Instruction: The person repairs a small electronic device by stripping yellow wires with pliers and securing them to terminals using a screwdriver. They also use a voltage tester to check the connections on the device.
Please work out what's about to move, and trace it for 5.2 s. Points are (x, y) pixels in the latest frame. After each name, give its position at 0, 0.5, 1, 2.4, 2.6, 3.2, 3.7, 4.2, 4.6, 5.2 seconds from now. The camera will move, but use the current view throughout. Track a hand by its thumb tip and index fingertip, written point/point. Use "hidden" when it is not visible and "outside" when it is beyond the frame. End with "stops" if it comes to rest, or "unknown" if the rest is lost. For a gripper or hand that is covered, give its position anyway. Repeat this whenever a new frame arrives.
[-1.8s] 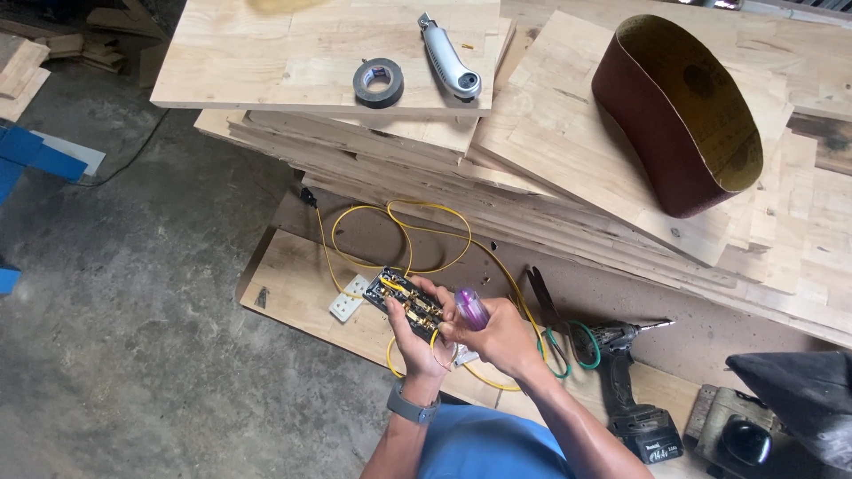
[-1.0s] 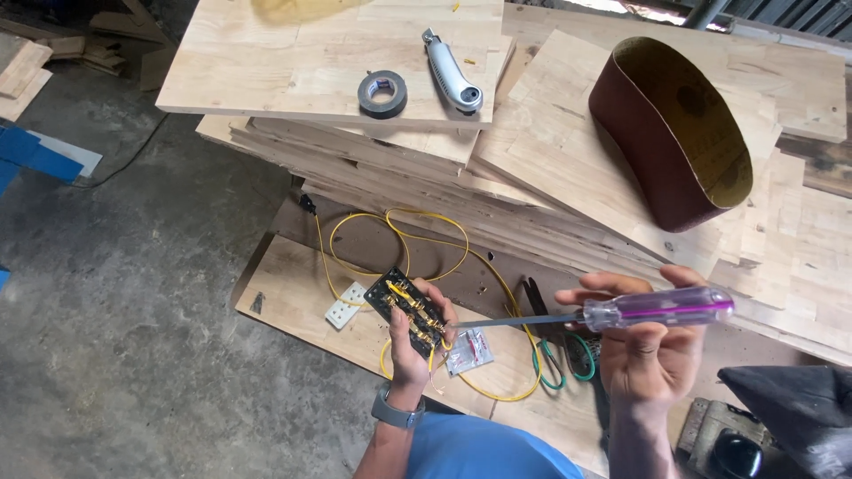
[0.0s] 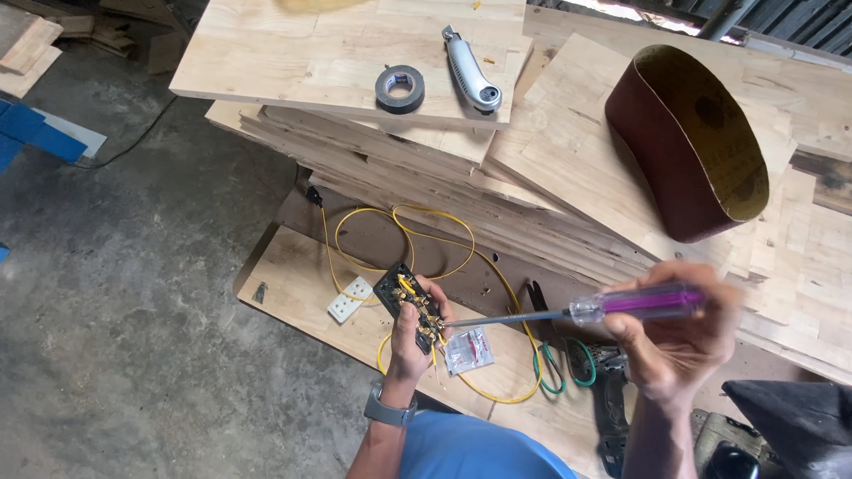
black electrical socket with yellow wires: (411, 305) (405, 305) (392, 300) (385, 290) (387, 290) (387, 287) (375, 274) stops
screwdriver with clear purple handle: (586, 311) (575, 322) (551, 320) (548, 307) (544, 308) (543, 294) (519, 275) (512, 267) (514, 258) (511, 279)
left hand: (408, 307)/(437, 301) (405, 306)/(432, 303) (392, 303)/(419, 297) (381, 293)/(414, 288) (383, 292)/(415, 286) (381, 282)/(414, 282) (362, 262)/(402, 262) (370, 258)/(409, 265) stops
right hand: (616, 310)/(701, 276) (639, 311)/(640, 312) (620, 363)/(612, 300) (610, 319)/(615, 282) (603, 355)/(598, 274) (604, 300)/(616, 237) (533, 276)/(562, 221) (543, 296)/(540, 176) (552, 267)/(564, 207) (564, 270)/(540, 216)

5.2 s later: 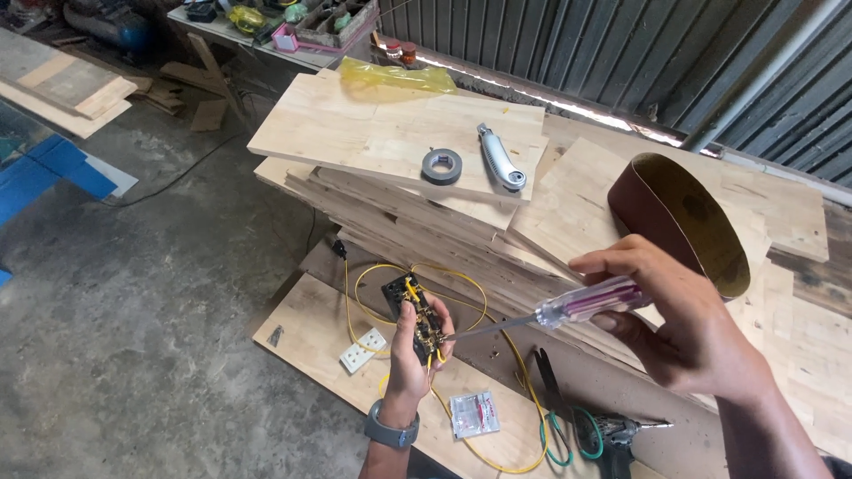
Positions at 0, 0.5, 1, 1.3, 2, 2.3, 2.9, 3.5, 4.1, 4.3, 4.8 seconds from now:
black electrical socket with yellow wires: (415, 315) (413, 313) (418, 311) (415, 311) (417, 319) (419, 323) (404, 345) (381, 360) (389, 387) (350, 420) outside
screwdriver with clear purple handle: (550, 314) (550, 306) (557, 304) (551, 301) (548, 309) (549, 311) (563, 327) (512, 397) (507, 408) stops
left hand: (407, 304)/(442, 316) (406, 300)/(438, 313) (409, 301)/(442, 313) (408, 299)/(441, 312) (410, 308)/(443, 319) (413, 311)/(446, 322) (384, 329)/(430, 340) (343, 344)/(396, 344) (347, 371)/(398, 357) (305, 413)/(355, 382) outside/(317, 476)
right hand: (594, 309)/(576, 264) (603, 331)/(584, 231) (584, 309)/(594, 264) (599, 298)/(583, 270) (584, 292)/(588, 293) (577, 296)/(586, 297) (601, 303)/(600, 291) (519, 416)/(530, 408) (411, 413)/(421, 416) (378, 453)/(387, 459) outside

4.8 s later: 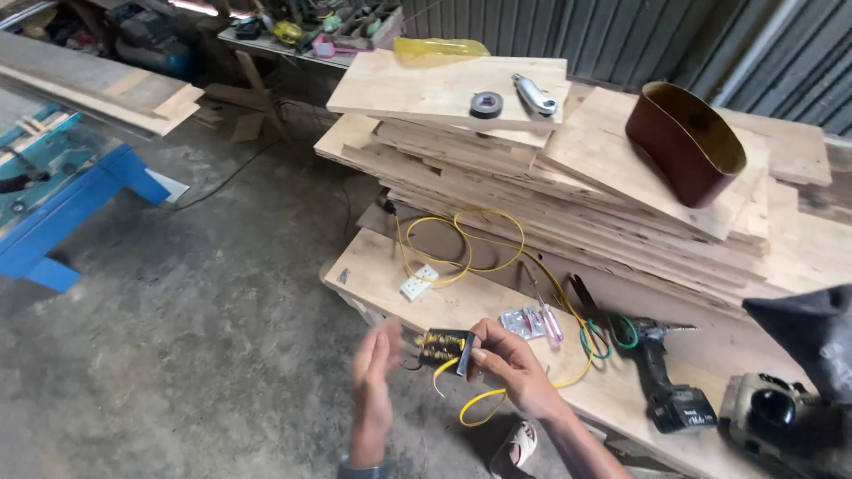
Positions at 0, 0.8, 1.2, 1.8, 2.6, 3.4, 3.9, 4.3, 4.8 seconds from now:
black electrical socket with yellow wires: (446, 350) (452, 377) (462, 385) (481, 365) (511, 243) (529, 217) (550, 211) (555, 211) (548, 224)
left hand: (391, 338)/(413, 323) (443, 366)/(439, 373) (461, 370)/(445, 371) (483, 326)/(486, 328) (527, 224)/(524, 231) (540, 210)/(539, 207) (557, 206)/(557, 206) (565, 206)/(563, 206) (558, 220)/(558, 220)
right hand: (472, 352)/(472, 360) (468, 363)/(472, 371) (477, 367)/(480, 373) (491, 331)/(496, 339) (525, 236)/(530, 248) (541, 219)/(544, 228) (556, 211)/(564, 221) (567, 204)/(559, 224) (552, 228)/(553, 236)

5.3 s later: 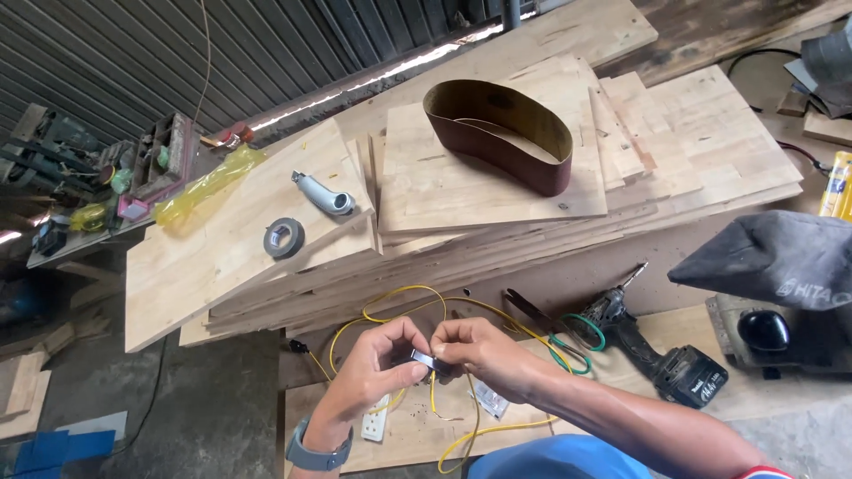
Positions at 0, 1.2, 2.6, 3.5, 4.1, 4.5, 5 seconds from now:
black electrical socket with yellow wires: (421, 362) (414, 386) (418, 402) (408, 406) (407, 409) stops
left hand: (423, 364)/(424, 354) (447, 401)/(416, 358) (450, 423)/(411, 387) (439, 421)/(398, 390) (436, 425)/(401, 389) (435, 425)/(399, 392) (432, 431)/(391, 400)
right hand: (433, 354)/(438, 356) (425, 372)/(435, 381) (429, 388)/(439, 389) (422, 384)/(430, 387) (420, 388)/(424, 387) (419, 382)/(426, 391) (411, 389)/(419, 393)

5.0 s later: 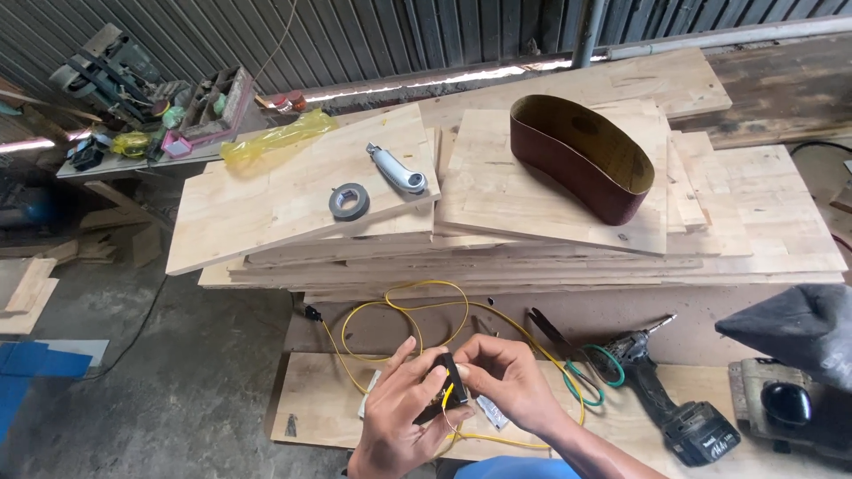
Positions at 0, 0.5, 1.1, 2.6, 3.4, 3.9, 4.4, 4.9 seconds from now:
black electrical socket with yellow wires: (445, 387) (444, 395) (440, 393) (437, 394) (430, 396) (426, 396) (422, 376) (427, 362)
left hand: (472, 412)/(443, 372) (468, 420)/(445, 383) (451, 412)/(436, 380) (458, 411)/(437, 382) (452, 410)/(435, 382) (454, 415)/(427, 383) (443, 391)/(428, 339) (443, 383)/(423, 326)
right hand: (454, 369)/(457, 376) (457, 378)/(453, 387) (450, 378)/(467, 392) (450, 379)/(468, 391) (442, 385)/(455, 394) (439, 382)/(444, 391) (448, 373)/(427, 342) (445, 371)/(435, 324)

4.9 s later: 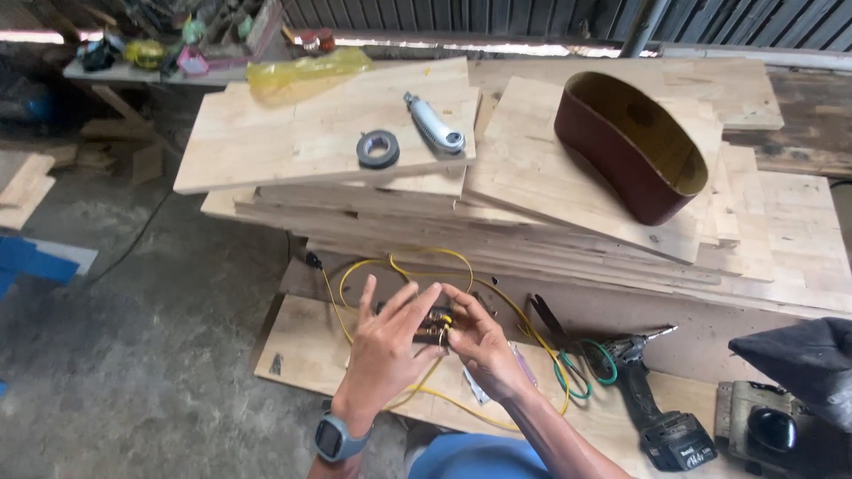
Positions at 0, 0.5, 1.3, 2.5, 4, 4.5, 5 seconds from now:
black electrical socket with yellow wires: (431, 326) (423, 313) (429, 336) (411, 364) (395, 355) (390, 364) (399, 364)
green-handled scissors: (571, 349) (571, 349) (571, 349) (571, 349) (574, 349) (580, 333) (487, 393)
left hand: (443, 349)/(435, 289) (449, 350)/(436, 341) (430, 372)/(432, 378) (393, 347)/(405, 342) (386, 344)/(379, 331) (383, 346)/(389, 341) (401, 342)/(402, 339)
right hand: (450, 338)/(444, 290) (446, 340)/(451, 307) (439, 364)/(436, 359) (419, 365)/(416, 364) (578, 378)/(587, 344) (592, 351)/(578, 338) (517, 432)/(478, 394)

